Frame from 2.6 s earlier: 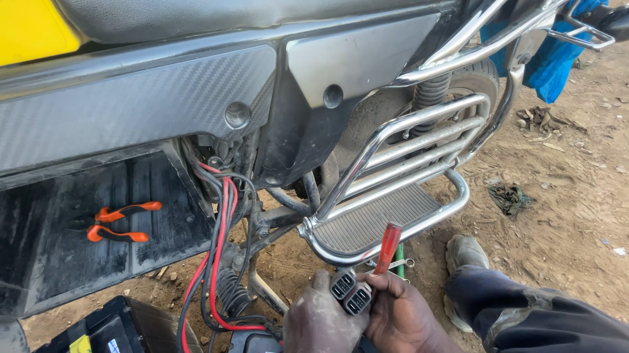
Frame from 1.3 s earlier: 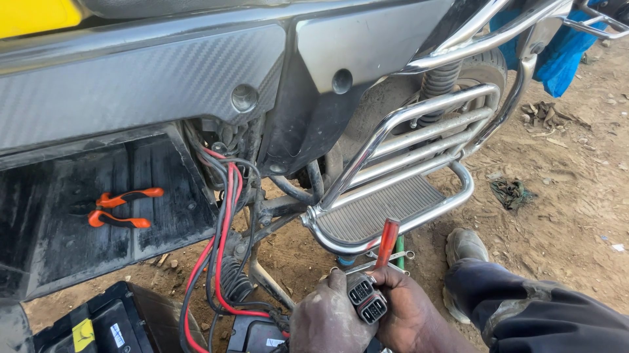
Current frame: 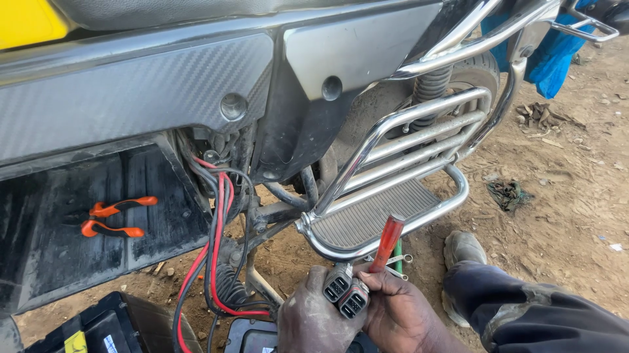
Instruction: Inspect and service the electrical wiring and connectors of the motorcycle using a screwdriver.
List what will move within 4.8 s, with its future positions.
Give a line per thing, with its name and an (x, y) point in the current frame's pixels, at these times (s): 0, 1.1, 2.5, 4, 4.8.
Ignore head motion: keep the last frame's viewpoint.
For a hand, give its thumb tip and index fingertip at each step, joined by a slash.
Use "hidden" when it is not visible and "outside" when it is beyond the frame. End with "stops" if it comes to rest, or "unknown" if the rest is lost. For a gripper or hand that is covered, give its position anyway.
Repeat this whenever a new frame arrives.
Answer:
red-handled screwdriver: (387, 245) (382, 242) (389, 245) (360, 232) (370, 231)
black plug connector with red and black cables: (337, 287) (349, 295) (350, 294) (338, 266) (347, 266)
black plug connector with red and black cables: (353, 304) (363, 315) (361, 311) (364, 297) (366, 295)
left hand: (365, 289)/(327, 287) (373, 299)/(338, 290) (357, 310)/(332, 288) (337, 275)/(336, 280) (341, 272)/(350, 278)
right hand: (361, 277)/(358, 273) (358, 268)/(353, 274) (360, 267)/(362, 268) (358, 255)/(356, 261) (364, 253)/(361, 262)

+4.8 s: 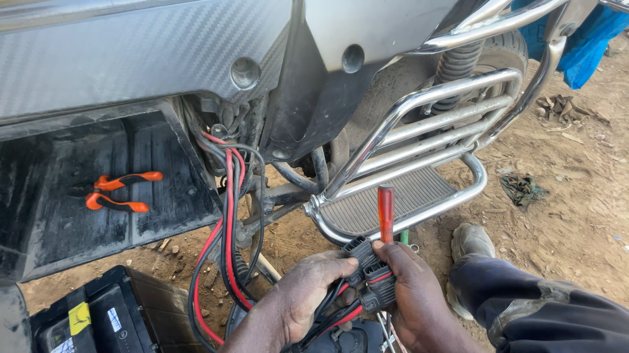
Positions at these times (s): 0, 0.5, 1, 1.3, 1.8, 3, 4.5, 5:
red-handled screwdriver: (386, 222) (391, 219) (401, 219) (397, 220) (401, 225) (367, 226) (365, 215) (356, 207)
black plug connector with red and black cables: (360, 256) (362, 258) (364, 261) (358, 262) (337, 246) (338, 249) hidden hidden
black plug connector with red and black cables: (379, 286) (378, 286) (381, 284) (374, 285) (354, 258) (362, 269) hidden hidden
left hand: (354, 262)/(363, 268) (353, 271)/(363, 274) (363, 298)/(380, 276) (372, 323)/(369, 263) (347, 285)/(325, 253) (323, 269)/(336, 268) unknown
right hand: (379, 243)/(375, 252) (390, 235)/(375, 246) (390, 232)/(375, 246) (382, 237)/(373, 250) (374, 242)/(368, 248) (374, 273)/(371, 251) (373, 231)/(376, 222) (360, 217)/(360, 198)

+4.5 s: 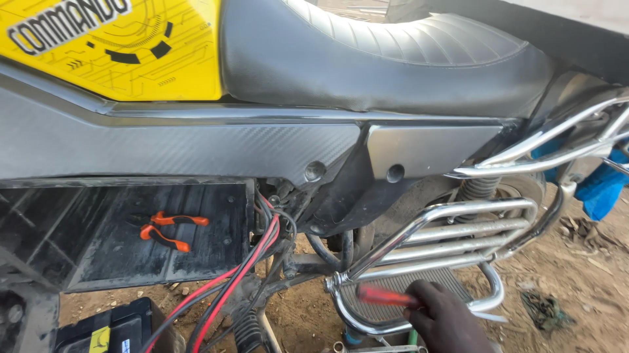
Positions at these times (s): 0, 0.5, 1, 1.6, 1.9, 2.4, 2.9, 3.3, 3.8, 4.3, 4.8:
red-handled screwdriver: (403, 301) (393, 289) (401, 301) stops
black plug connector with red and black cables: hidden hidden (355, 352) (356, 337) (358, 340) (368, 351) (358, 341) (376, 350) (367, 349) outside outside
black plug connector with red and black cables: hidden hidden outside outside (381, 351) outside outside outside outside outside outside
right hand: (407, 320)/(412, 311) (395, 302)/(396, 283) unknown

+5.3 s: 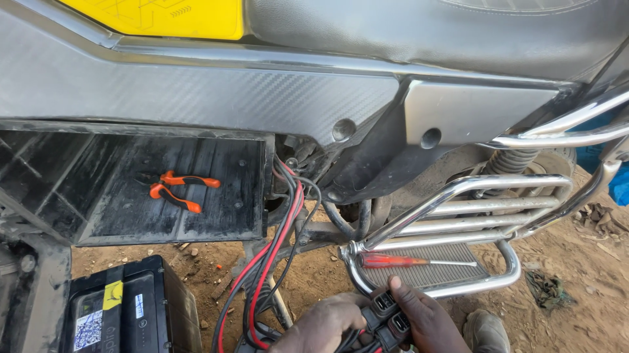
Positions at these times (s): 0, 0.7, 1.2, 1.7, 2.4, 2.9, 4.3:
black plug connector with red and black cables: (380, 306) (366, 324) (358, 326) (392, 340) (386, 310) (350, 259) (343, 272)
black plug connector with red and black cables: (395, 329) (389, 314) (380, 315) (392, 299) (409, 302) (399, 269) (376, 282)
left hand: (362, 331)/(372, 330) (368, 335)/(381, 310) (356, 333)/(362, 327) (372, 312)/(370, 315) (384, 339)/(372, 287) (370, 278)/(371, 246) (335, 239)/(342, 280)
right hand: (393, 279)/(372, 299) (379, 322)/(356, 298) (370, 343)/(354, 312) (379, 307)/(373, 293) (399, 285)/(385, 293) (411, 281)/(401, 252) (379, 282)/(369, 282)

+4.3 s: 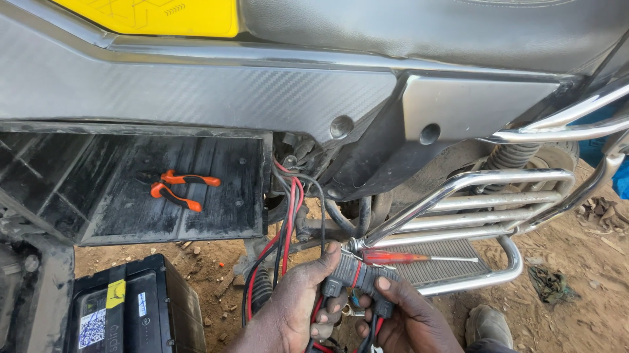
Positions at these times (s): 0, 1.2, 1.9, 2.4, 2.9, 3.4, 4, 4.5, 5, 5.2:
left hand: (335, 240)/(342, 281) (341, 242)/(354, 287) (340, 247)/(364, 307) (342, 247)/(364, 309) (341, 247)/(365, 306) (342, 246)/(366, 305) (343, 247)/(367, 305) (343, 246)/(366, 305) (345, 245)/(361, 299) (346, 245)/(361, 296)
right hand: (380, 282)/(370, 282) (381, 282)/(373, 287) (380, 284)/(365, 293) (381, 284)/(365, 294) (382, 283)/(367, 291) stops

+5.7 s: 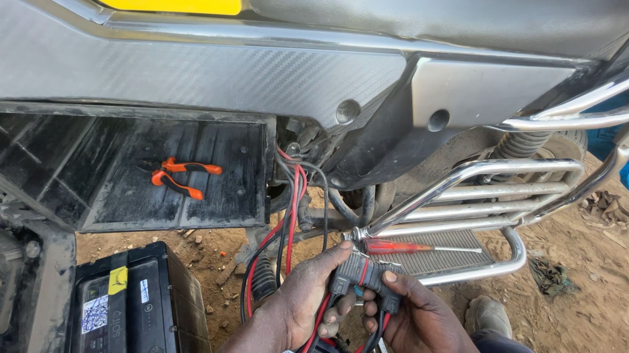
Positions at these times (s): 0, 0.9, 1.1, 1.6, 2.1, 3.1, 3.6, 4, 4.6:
left hand: (349, 240)/(363, 291) (349, 239)/(365, 292) (350, 239)/(365, 293) (349, 239)/(364, 291) (349, 239)/(362, 290) (348, 233)/(353, 277) (349, 235)/(352, 276) (348, 235)/(352, 276) (349, 238)/(364, 288)

